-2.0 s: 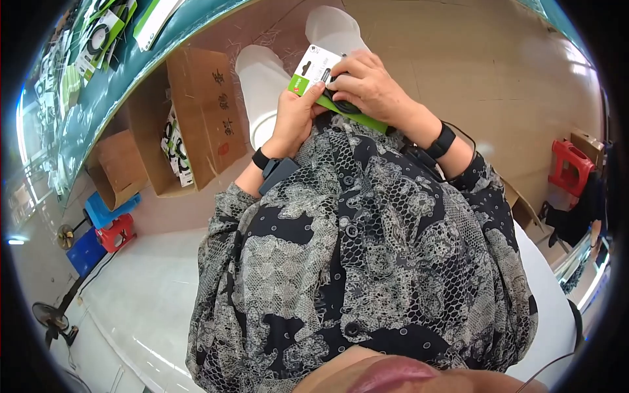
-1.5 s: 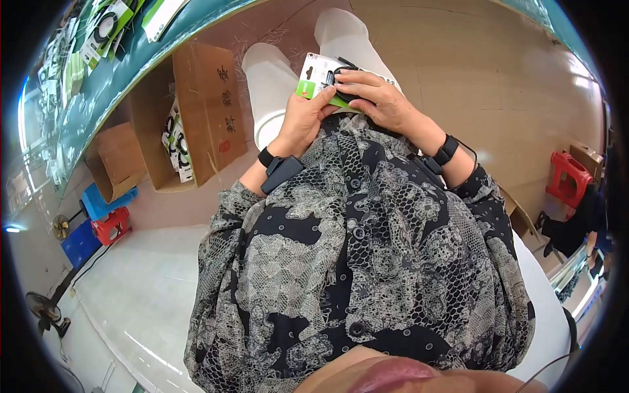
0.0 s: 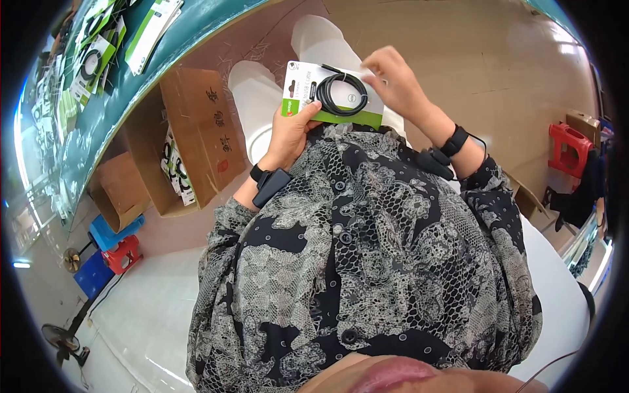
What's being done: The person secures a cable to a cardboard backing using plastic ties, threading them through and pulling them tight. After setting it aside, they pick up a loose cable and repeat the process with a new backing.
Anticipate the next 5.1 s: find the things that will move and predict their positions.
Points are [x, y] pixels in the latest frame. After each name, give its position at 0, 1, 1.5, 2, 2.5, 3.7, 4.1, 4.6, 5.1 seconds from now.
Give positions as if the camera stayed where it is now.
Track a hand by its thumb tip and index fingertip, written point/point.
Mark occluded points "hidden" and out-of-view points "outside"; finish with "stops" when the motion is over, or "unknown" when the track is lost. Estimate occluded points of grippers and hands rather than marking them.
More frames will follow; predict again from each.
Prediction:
green and white backing card with coiled black cable: [333, 95] [334, 100] [334, 96] [340, 94] [342, 95] [333, 47] [305, 48] [308, 52] [312, 50]
left hand: [318, 102]/[315, 92] [303, 72]/[299, 57] [340, 90]/[339, 81] [342, 92]/[344, 82] [344, 93]/[347, 85] [285, 87]/[278, 70] [279, 49]/[302, 41] [295, 61]/[308, 45] [307, 68]/[310, 53]
right hand: [360, 96]/[360, 81] [358, 92]/[358, 74] [360, 96]/[356, 82] [367, 95]/[362, 83] [359, 99]/[361, 87] [360, 37]/[357, 20] [345, 58]/[328, 29] [332, 71]/[316, 52] [338, 73]/[325, 61]

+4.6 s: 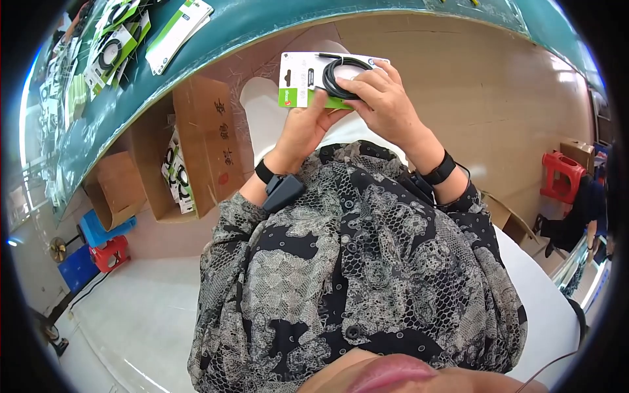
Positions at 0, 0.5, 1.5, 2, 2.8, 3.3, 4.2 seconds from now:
green and white backing card with coiled black cable: [332, 81] [335, 79] [326, 58] [331, 9] [332, 6] [333, 3] outside
white plastic zip tie: hidden hidden hidden [366, 49] [351, 42] [348, 42] [343, 40]
left hand: [319, 87]/[332, 74] [329, 95]/[332, 81] [311, 75]/[309, 62] [299, 26]/[306, 18] [300, 28]/[316, 23] stops
right hand: [352, 101]/[341, 81] [356, 103]/[347, 91] outside [384, 55]/[385, 52] [369, 48]/[370, 45] unknown

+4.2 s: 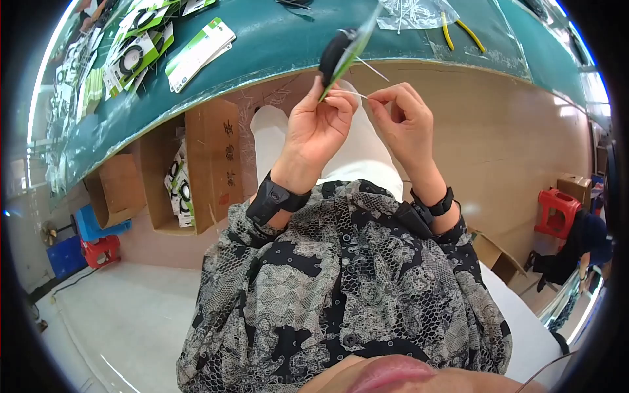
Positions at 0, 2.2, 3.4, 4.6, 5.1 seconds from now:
green and white backing card with coiled black cable: [349, 52] [316, 44] [341, 77] [350, 80] [342, 84]
left hand: [315, 76]/[330, 74] [305, 80]/[317, 71] [337, 96]/[338, 82] [339, 108]/[337, 87] [331, 112]/[331, 94]
right hand: [374, 102]/[375, 98] [373, 100]/[373, 97] [367, 101]/[360, 83] [363, 128]/[359, 125] [359, 135]/[355, 134]

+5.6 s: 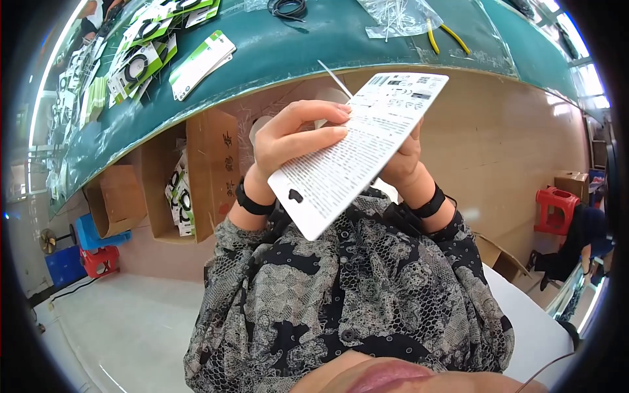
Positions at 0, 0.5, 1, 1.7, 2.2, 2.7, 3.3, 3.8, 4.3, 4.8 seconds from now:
green and white backing card with coiled black cable: [362, 142] [363, 145] [358, 141] [343, 123] [301, 60] [306, 60] [309, 61] [307, 57] [306, 58] [302, 62]
white plastic zip tie: hidden [317, 113] [311, 110] [334, 92] [353, 78] [333, 70] [338, 74] [335, 72] [326, 76] [324, 78]
left hand: [343, 153]/[345, 129] [340, 152]/[348, 126] [336, 146]/[345, 121] [334, 133]/[325, 105] [294, 96]/[285, 71] [304, 90]/[303, 67] [310, 91]/[309, 62] [307, 90]/[305, 62] [303, 83]/[293, 62] [305, 84]/[294, 66]
right hand: [358, 140]/[354, 132] [361, 147]/[357, 132] [368, 150]/[364, 140] [363, 141]/[372, 131] [350, 86]/[354, 67] [346, 81]/[343, 71] [354, 83]/[351, 73] [351, 81]/[347, 70] [345, 87]/[344, 82] [345, 90]/[342, 83]

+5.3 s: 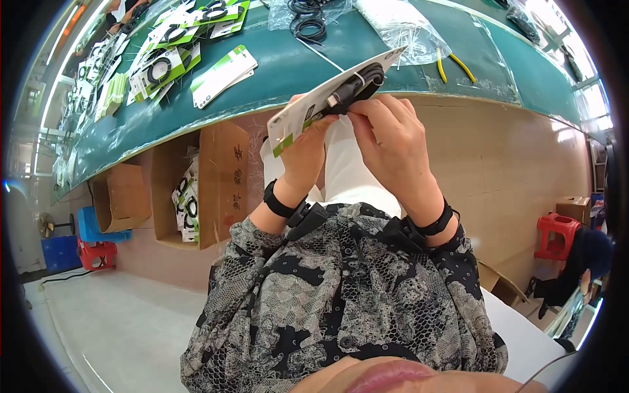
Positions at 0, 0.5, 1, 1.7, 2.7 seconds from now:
green and white backing card with coiled black cable: [334, 94] [361, 133] [364, 135] [321, 100] [306, 84]
white plastic zip tie: hidden hidden hidden [344, 111] [328, 106]
left hand: [334, 119]/[323, 101] [349, 140]/[335, 120] [356, 150]/[341, 124] [325, 128]/[313, 110] [304, 112]/[288, 90]
right hand: [360, 116]/[359, 110] [372, 131]/[369, 120] [370, 133]/[370, 113] [362, 123]/[361, 115] [348, 115]/[345, 111]

